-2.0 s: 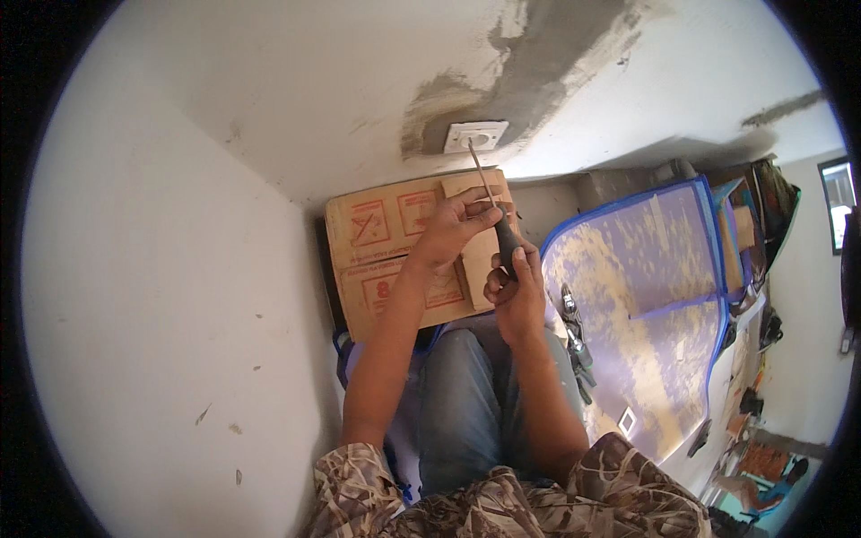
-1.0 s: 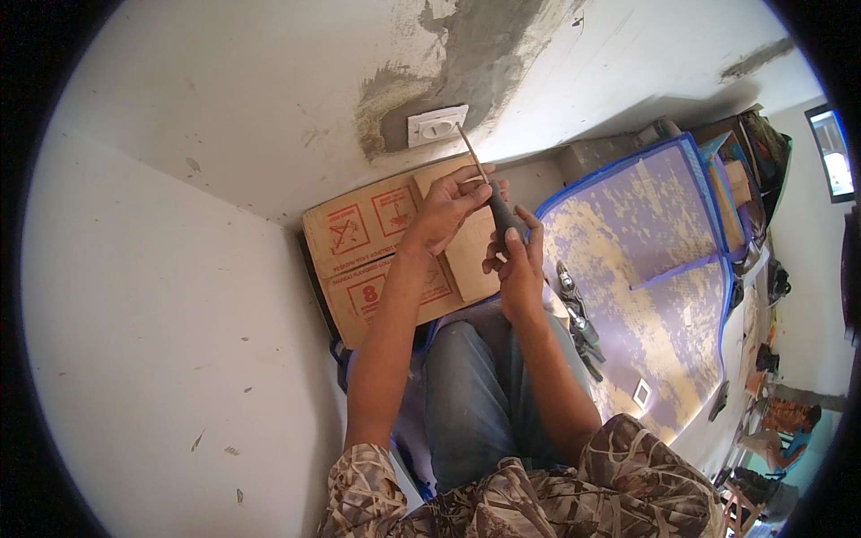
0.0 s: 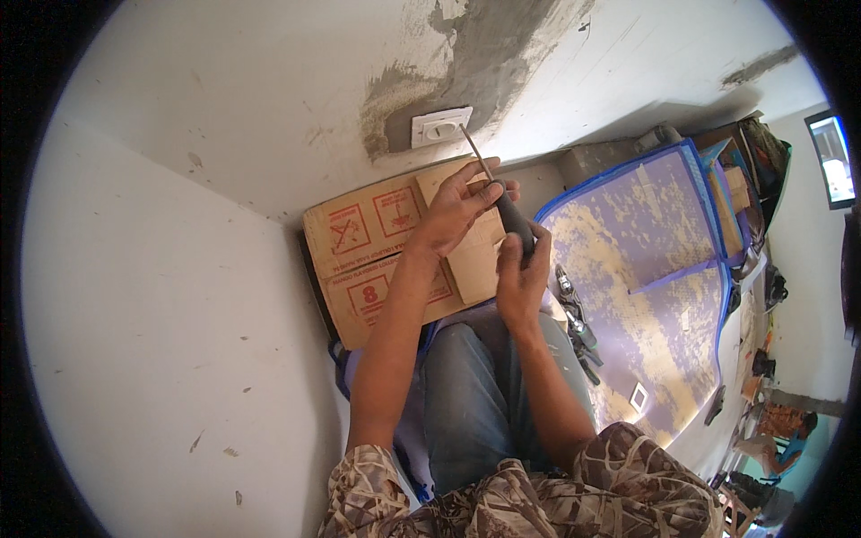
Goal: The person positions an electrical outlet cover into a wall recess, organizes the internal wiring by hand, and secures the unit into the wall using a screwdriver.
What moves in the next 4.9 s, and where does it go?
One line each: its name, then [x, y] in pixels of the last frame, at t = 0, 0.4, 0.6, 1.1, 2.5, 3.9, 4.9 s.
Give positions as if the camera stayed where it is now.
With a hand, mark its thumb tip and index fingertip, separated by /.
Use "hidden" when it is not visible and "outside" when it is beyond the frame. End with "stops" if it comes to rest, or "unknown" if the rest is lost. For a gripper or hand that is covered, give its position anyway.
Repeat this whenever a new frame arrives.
left hand: [498, 189]/[497, 165] [498, 188]/[496, 164] [498, 189]/[493, 164] [502, 186]/[495, 162] [499, 185]/[490, 158] [500, 180]/[488, 154] [408, 124]/[430, 140]
right hand: [527, 231]/[520, 226] [518, 231]/[517, 229] [511, 230]/[519, 221] [518, 228]/[516, 226] [530, 221]/[529, 202] [514, 232]/[501, 213] [520, 208]/[505, 204]

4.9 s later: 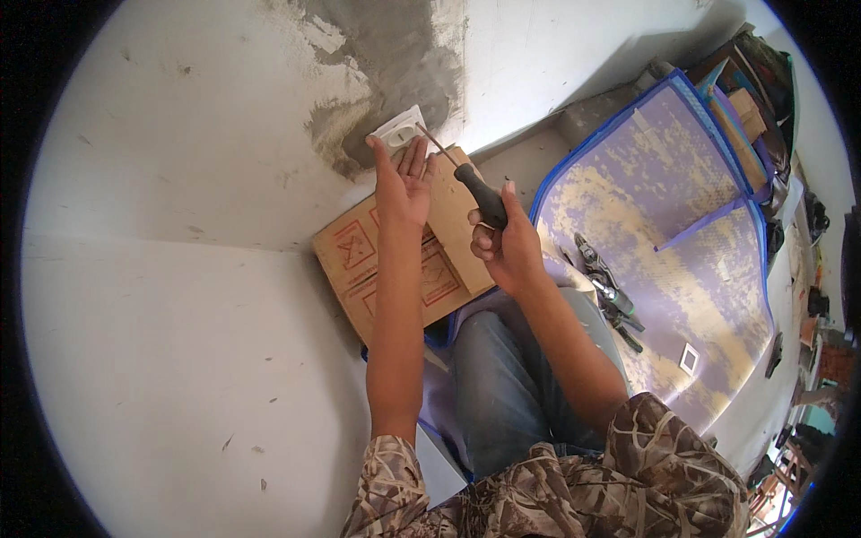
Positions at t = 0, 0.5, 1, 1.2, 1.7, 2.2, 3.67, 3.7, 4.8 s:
black-handled screwdriver: [470, 179] [462, 180] [461, 183] [447, 199] [427, 205] [428, 206] [428, 208] [428, 208] [422, 204]
left hand: [369, 140]/[406, 144] [357, 140]/[392, 147] [418, 150]/[431, 152] [428, 171]/[425, 163] [403, 175]/[393, 162] [405, 175]/[394, 161] [403, 177]/[392, 161] [403, 176]/[393, 161] [371, 162]/[391, 157]
right hand: [495, 191]/[483, 190] [475, 199]/[472, 189] [466, 201]/[468, 183] [459, 222]/[462, 198] [439, 226]/[438, 202] [439, 230]/[439, 205] [436, 233]/[437, 206] [436, 232]/[437, 206] [445, 225]/[436, 216]

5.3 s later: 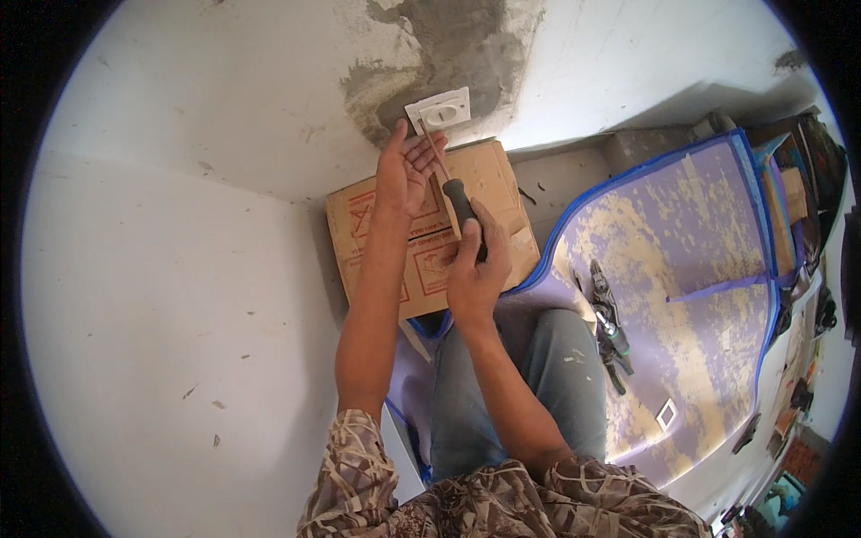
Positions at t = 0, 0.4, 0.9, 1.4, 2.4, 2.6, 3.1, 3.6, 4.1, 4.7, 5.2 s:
black-handled screwdriver: [455, 192] [453, 194] [452, 193] [444, 195] [448, 193] [453, 194] [450, 195] [447, 194] [448, 193] [435, 191] [442, 183]
left hand: [400, 122]/[430, 130] [406, 120]/[425, 125] [407, 118]/[423, 124] [405, 118]/[423, 125] [404, 108]/[425, 128] [407, 108]/[427, 128] [406, 107]/[428, 124] [405, 107]/[426, 125] [403, 106]/[424, 122] [404, 106]/[426, 126] [385, 100]/[411, 119]
right hand: [459, 229]/[479, 200] [473, 224]/[488, 201] [484, 221]/[472, 207] [461, 223]/[469, 197] [460, 210]/[455, 202] [448, 212]/[467, 192] [450, 209]/[461, 185] [448, 209]/[461, 190] [446, 204]/[459, 189] [439, 194]/[437, 189] [429, 192]/[433, 177]

